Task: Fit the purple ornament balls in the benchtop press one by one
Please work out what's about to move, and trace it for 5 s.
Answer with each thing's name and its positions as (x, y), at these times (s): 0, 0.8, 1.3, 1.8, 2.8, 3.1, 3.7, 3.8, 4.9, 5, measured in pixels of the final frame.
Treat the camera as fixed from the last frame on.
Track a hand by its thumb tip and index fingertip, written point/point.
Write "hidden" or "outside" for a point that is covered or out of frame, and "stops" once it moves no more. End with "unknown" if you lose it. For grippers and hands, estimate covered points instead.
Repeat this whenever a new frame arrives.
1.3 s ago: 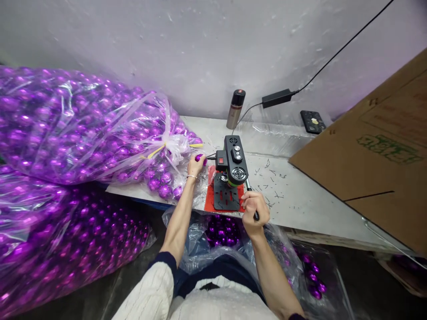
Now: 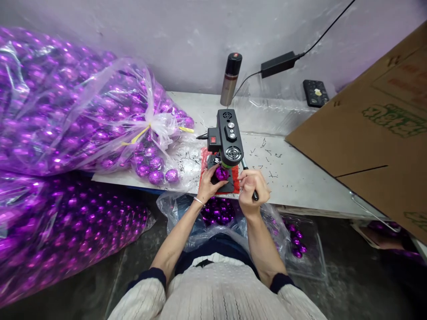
purple ornament ball: (222, 174) (222, 175) (222, 173) (233, 202) hidden hidden hidden hidden hidden hidden
purple ornament ball: (171, 176) (171, 176) (171, 176) (171, 176) (179, 175) (189, 176) (203, 179) (203, 178) (221, 174) (221, 174)
black press lever handle: (254, 192) (246, 195) (243, 194) (254, 191) (250, 190) (251, 191) (253, 192) (253, 192) (251, 192) (250, 193)
left hand: (228, 181)/(220, 165) (228, 181)/(220, 166) (227, 180)/(220, 166) (229, 212)/(224, 190) (173, 176)/(180, 166) (187, 182)/(192, 167) (198, 173)/(206, 173) (201, 173)/(206, 172) (226, 182)/(217, 166) (227, 182)/(217, 166)
right hand: (246, 180)/(238, 187) (242, 190)/(234, 192) (242, 189)/(234, 193) (246, 179)/(237, 187) (244, 181)/(238, 190) (243, 182)/(237, 190) (245, 180)/(239, 189) (245, 180)/(239, 189) (243, 184)/(236, 189) (242, 184)/(236, 190)

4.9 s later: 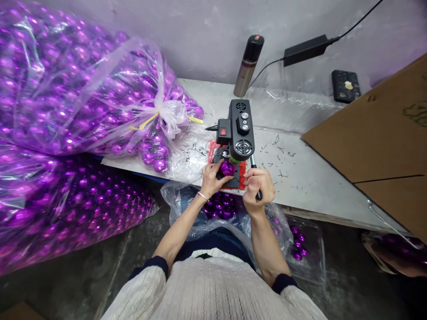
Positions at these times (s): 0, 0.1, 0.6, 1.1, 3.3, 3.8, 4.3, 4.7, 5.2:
purple ornament ball: hidden hidden hidden hidden hidden hidden (207, 152) (211, 149) (206, 164)
black press lever handle: (258, 189) (255, 189) (253, 191) (251, 191) (262, 180) stops
large tied plastic bag of purple balls: (85, 86) (85, 86) (85, 86) (85, 86) hidden (35, 84) (81, 91) stops
left hand: (232, 177)/(224, 160) (232, 177)/(223, 160) (233, 177)/(224, 160) (233, 176)/(224, 161) (190, 146)/(173, 135) (200, 149)/(184, 134) (203, 158)/(205, 140) (210, 157)/(216, 144) (204, 162)/(203, 160)

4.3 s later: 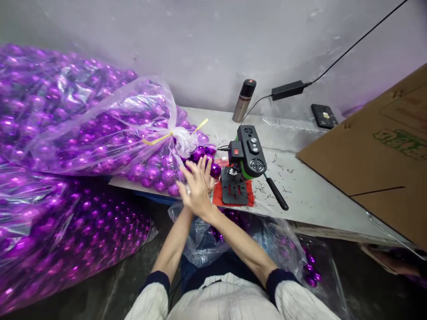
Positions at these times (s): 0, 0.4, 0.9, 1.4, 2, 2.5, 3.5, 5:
purple ornament ball: (215, 170) (218, 167) (217, 181) (229, 183) (234, 185) (236, 186) (236, 185) hidden
purple ornament ball: hidden hidden (201, 179) (201, 179) (201, 179) (201, 179) (201, 179) (227, 182)
black press lever handle: (278, 195) (278, 195) (278, 195) (278, 195) (278, 195) (271, 205) (263, 205) (284, 200)
left hand: (211, 176)/(212, 159) (217, 175)/(222, 163) (215, 180)/(213, 177) (236, 188)/(225, 175) (240, 194)/(231, 177) (242, 195)/(234, 177) (241, 194)/(234, 177) (233, 186)/(223, 178)
right hand: (179, 183)/(177, 165) (218, 245)/(210, 239) (225, 241)/(216, 233) (232, 242)/(225, 238) (267, 213)/(292, 197) (263, 200)/(256, 202) (260, 204)/(252, 206) (274, 186)/(266, 197)

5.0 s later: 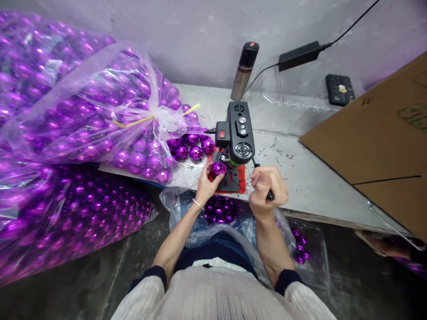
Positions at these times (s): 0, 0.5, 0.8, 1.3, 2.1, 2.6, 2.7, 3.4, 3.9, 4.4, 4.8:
purple ornament ball: (218, 169) (226, 173) (228, 173) (228, 173) (228, 182) hidden hidden hidden hidden hidden hidden
purple ornament ball: (195, 153) (195, 153) (195, 153) (195, 153) (195, 153) (196, 152) (197, 151) (205, 160) (218, 168) stops
black press lever handle: (268, 191) (263, 194) (260, 195) (254, 197) (267, 190) (260, 193) stops
left hand: (224, 173)/(215, 164) (231, 181)/(224, 165) (231, 182)/(225, 164) (232, 182)/(225, 166) (229, 190)/(227, 175) (203, 156)/(194, 148) (204, 150)/(196, 144) (210, 163)/(203, 152) (222, 177)/(214, 158) stops
right hand: (260, 175)/(251, 187) (255, 180)/(247, 188) (252, 185)/(244, 191) (250, 192)/(242, 194) (259, 176)/(248, 185) (252, 182)/(245, 191) (252, 182)/(245, 191) stops

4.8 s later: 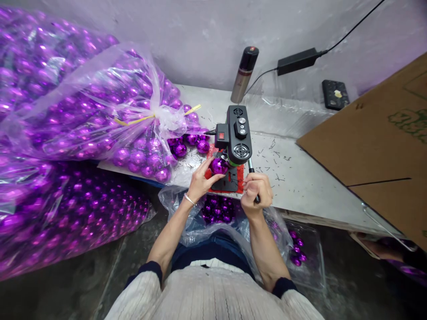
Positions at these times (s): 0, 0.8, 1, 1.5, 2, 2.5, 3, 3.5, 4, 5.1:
purple ornament ball: (219, 166) (219, 166) (219, 166) (219, 166) (219, 167) (219, 167) (219, 167) (219, 168) (205, 167) (222, 169)
black press lever handle: (256, 194) (256, 194) (255, 194) (255, 194) (255, 194) (255, 194) (255, 194) (255, 194) (255, 194) (265, 188)
left hand: (223, 176)/(216, 157) (224, 176)/(216, 157) (224, 176)/(216, 157) (224, 175)/(216, 157) (224, 175)/(215, 158) (224, 177)/(216, 158) (224, 177)/(216, 158) (224, 177)/(216, 159) (203, 170)/(204, 164) (226, 176)/(218, 163)
right hand: (249, 184)/(243, 190) (248, 184)/(242, 190) (248, 184)/(242, 191) (249, 184)/(242, 191) (248, 184)/(242, 190) (248, 184)/(242, 191) (248, 184)/(242, 190) (248, 184)/(242, 190) (248, 184)/(242, 191) (256, 174)/(248, 183)

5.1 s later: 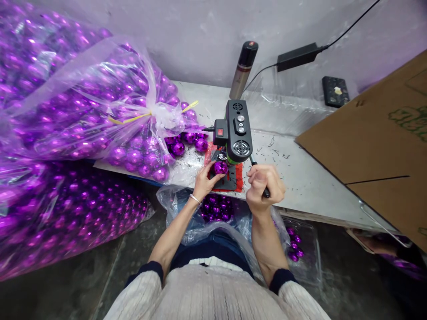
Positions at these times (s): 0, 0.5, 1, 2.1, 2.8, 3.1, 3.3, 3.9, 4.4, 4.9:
purple ornament ball: (220, 168) (218, 165) (219, 167) (222, 167) (217, 165) (223, 170) (225, 170) (226, 171) (226, 171) (226, 195)
black press lever handle: (264, 188) (263, 189) (262, 189) (260, 190) (260, 191) (260, 191) (260, 192) (251, 194) (246, 195) (258, 192)
left hand: (224, 174)/(217, 162) (219, 168)/(214, 158) (221, 171)/(215, 161) (227, 175)/(219, 161) (218, 167)/(214, 158) (226, 179)/(221, 162) (228, 180)/(223, 162) (229, 180)/(224, 162) (229, 179)/(224, 162) (222, 194)/(212, 166)
right hand: (255, 173)/(247, 182) (254, 175)/(246, 183) (253, 176)/(246, 185) (252, 177)/(245, 185) (252, 177)/(245, 185) (252, 177)/(245, 186) (251, 178)/(244, 185) (247, 188)/(239, 192) (244, 190)/(237, 193) (253, 179)/(243, 188)

